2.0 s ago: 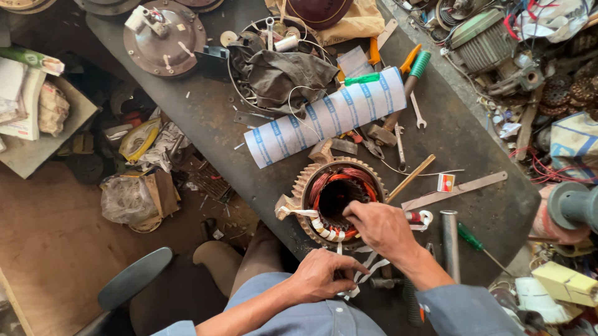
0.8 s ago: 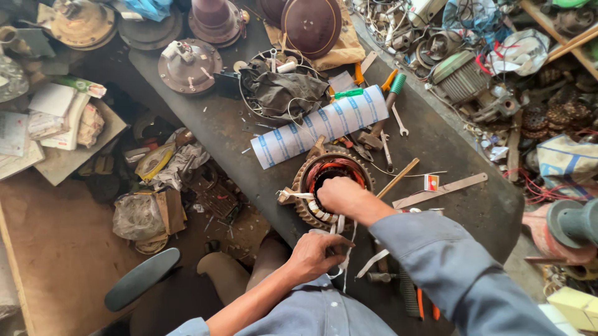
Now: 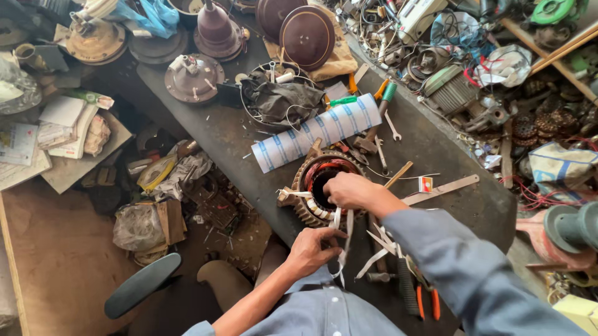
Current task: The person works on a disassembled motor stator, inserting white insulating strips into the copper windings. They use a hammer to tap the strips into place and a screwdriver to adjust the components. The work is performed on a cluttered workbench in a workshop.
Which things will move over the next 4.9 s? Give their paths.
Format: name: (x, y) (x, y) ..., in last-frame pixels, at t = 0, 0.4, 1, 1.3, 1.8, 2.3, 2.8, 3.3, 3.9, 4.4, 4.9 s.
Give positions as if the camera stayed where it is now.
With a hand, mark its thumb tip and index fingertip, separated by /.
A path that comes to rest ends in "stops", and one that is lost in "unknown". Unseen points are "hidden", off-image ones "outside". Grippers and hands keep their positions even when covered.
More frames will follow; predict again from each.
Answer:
long white insulating strip: (344, 241) (345, 238) (352, 241) (344, 239) (345, 238) (345, 240) (392, 251) (387, 264) (348, 233) (367, 224) (358, 207)
left hand: (339, 252)/(345, 238) (341, 250)/(343, 237) (342, 255)/(351, 241) (342, 252)/(349, 239) (343, 252)/(349, 239) (344, 250)/(349, 236) (347, 246)/(352, 232) (349, 229)/(352, 214) (353, 209)/(353, 196) (362, 202)/(361, 189) (361, 198)/(362, 187)
right hand: (333, 201)/(333, 198) (349, 232)/(347, 200) (363, 225)/(364, 217) (358, 229)/(357, 222) (365, 219)/(361, 214) (364, 218)/(370, 219) (448, 307)/(446, 299) (494, 326)/(494, 316) (334, 241)/(329, 243) (391, 209)/(389, 193) (353, 215)/(360, 201)

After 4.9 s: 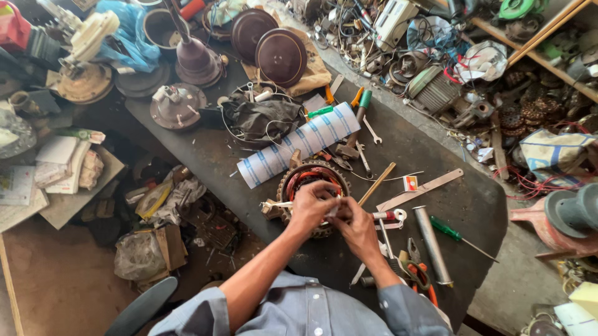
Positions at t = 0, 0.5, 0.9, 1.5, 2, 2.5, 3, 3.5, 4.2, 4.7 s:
long white insulating strip: (335, 210) (320, 205) (318, 205) (314, 207) (342, 236) (366, 240) (372, 261) (342, 234) (329, 250) (335, 238)
left hand: (337, 201)/(337, 190) (317, 193)/(314, 173) (317, 218)/(307, 186) (319, 233)/(312, 195) (319, 235)/(309, 195) (321, 237)/(308, 196) stops
right hand: (329, 218)/(337, 203) (320, 207)/(323, 198) (319, 204)/(322, 201) (314, 199)/(313, 195) (341, 223)/(345, 219) (397, 262)/(389, 263) (411, 265)/(413, 251) (345, 236)/(345, 231) (328, 241)/(328, 238) (333, 235)/(329, 237)

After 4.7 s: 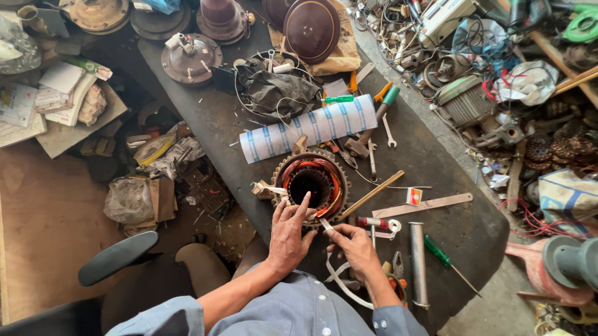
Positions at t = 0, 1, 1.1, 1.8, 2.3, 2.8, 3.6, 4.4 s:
long white insulating strip: (330, 235) (328, 231) (328, 231) (346, 233) (349, 234) (347, 240) (348, 236) (356, 246)
left hand: (314, 233)/(308, 191) (312, 228)/(309, 190) (312, 228)/(308, 189) (318, 213)/(310, 176) (318, 212)/(312, 171) (316, 215)/(306, 175) (290, 184)/(278, 157) (298, 186)/(291, 161)
right hand: (328, 232)/(324, 232) (331, 234)/(327, 236) (333, 233)/(329, 236) (324, 198)/(333, 200) (325, 197)/(332, 200) (316, 200)/(322, 200) (319, 196)/(325, 195) (326, 200)/(334, 202)

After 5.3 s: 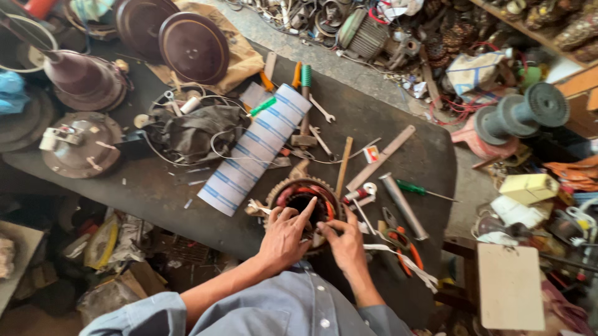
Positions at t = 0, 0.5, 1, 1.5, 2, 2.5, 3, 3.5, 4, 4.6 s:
long white insulating strip: (381, 248) (359, 257) (354, 258) (349, 270) (345, 267) (341, 265) (339, 261) stops
small red-headed mallet: (362, 210) (362, 210) (384, 204) (356, 223) (340, 225) (342, 227) (341, 216) (338, 223) (337, 211) (340, 228)
left hand: (309, 242)/(312, 195) (321, 255)/(328, 224) (321, 269)/(323, 270) (322, 278)/(323, 279) (323, 275)/(321, 280) (321, 276)/(321, 280) (321, 277)/(323, 279) (319, 274)/(321, 280) stops
right hand: (319, 226)/(325, 225) (370, 220)/(373, 213) (388, 227)/(392, 215) (385, 254)/(372, 219) (375, 249)/(353, 217) (380, 250)/(353, 220) (376, 242)/(355, 209) (369, 249)/(345, 216) (377, 244)/(352, 217) (382, 248)/(354, 217)

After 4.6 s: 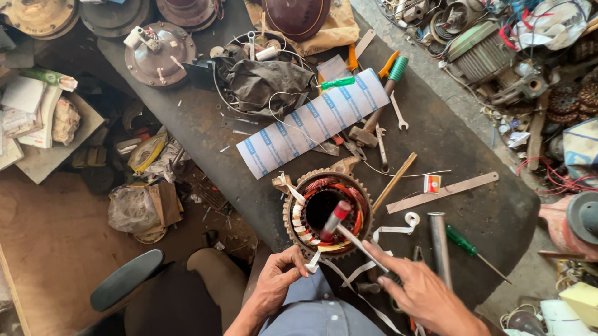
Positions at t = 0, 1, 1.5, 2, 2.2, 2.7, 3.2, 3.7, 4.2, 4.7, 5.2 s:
small red-headed mallet: (349, 235) (358, 218) (351, 229) (347, 231) (344, 240) (345, 239) (343, 240) (338, 239) (342, 240) (358, 220) (348, 236)
left hand: (305, 271)/(303, 277) (302, 270)/(299, 275) (299, 267)/(295, 272) (300, 266)/(296, 272) (301, 265)/(297, 271) (301, 265)/(297, 271) (298, 263)/(295, 269) (297, 264)/(292, 268) (297, 263)/(293, 268) stops
right hand: (382, 277)/(369, 233) (378, 274)/(373, 232) (380, 282)/(374, 246) (380, 280)/(370, 240) (375, 286)/(363, 245) (371, 287)/(360, 248) (369, 285)/(362, 244) (365, 281)/(359, 241) (368, 283)/(362, 240) (381, 267)/(373, 225) (378, 272)/(367, 233)

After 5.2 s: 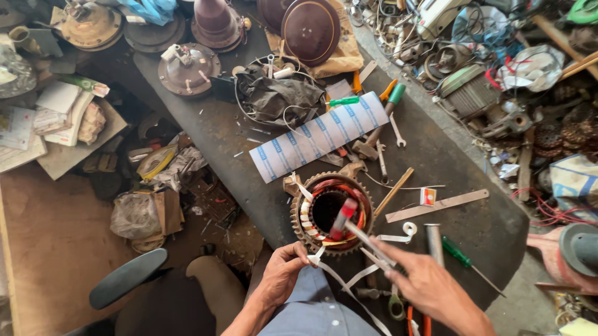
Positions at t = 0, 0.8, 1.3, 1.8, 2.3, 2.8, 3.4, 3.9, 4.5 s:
long white insulating strip: (331, 271) (330, 269) (331, 267) (332, 269) (341, 271) (342, 274) (346, 282) (342, 257) (346, 257)
small red-headed mallet: (358, 232) (353, 230) (352, 233) (353, 236) (407, 253) (396, 244) (396, 244) hidden hidden
left hand: (309, 260)/(305, 262) (309, 258)/(304, 261) (308, 257)/(304, 259) (310, 256)/(307, 259) (319, 265)/(324, 265) (321, 265)/(325, 265) (344, 262)/(347, 257) (352, 226)/(356, 216) (339, 242)/(344, 213)
right hand: (385, 270)/(375, 235) (378, 271)/(371, 233) (373, 278)/(368, 239) (372, 279)/(372, 243) (405, 278)/(411, 255) (340, 241)/(339, 238) (351, 244)/(344, 232) (350, 233)/(359, 211) (356, 238)/(350, 230)

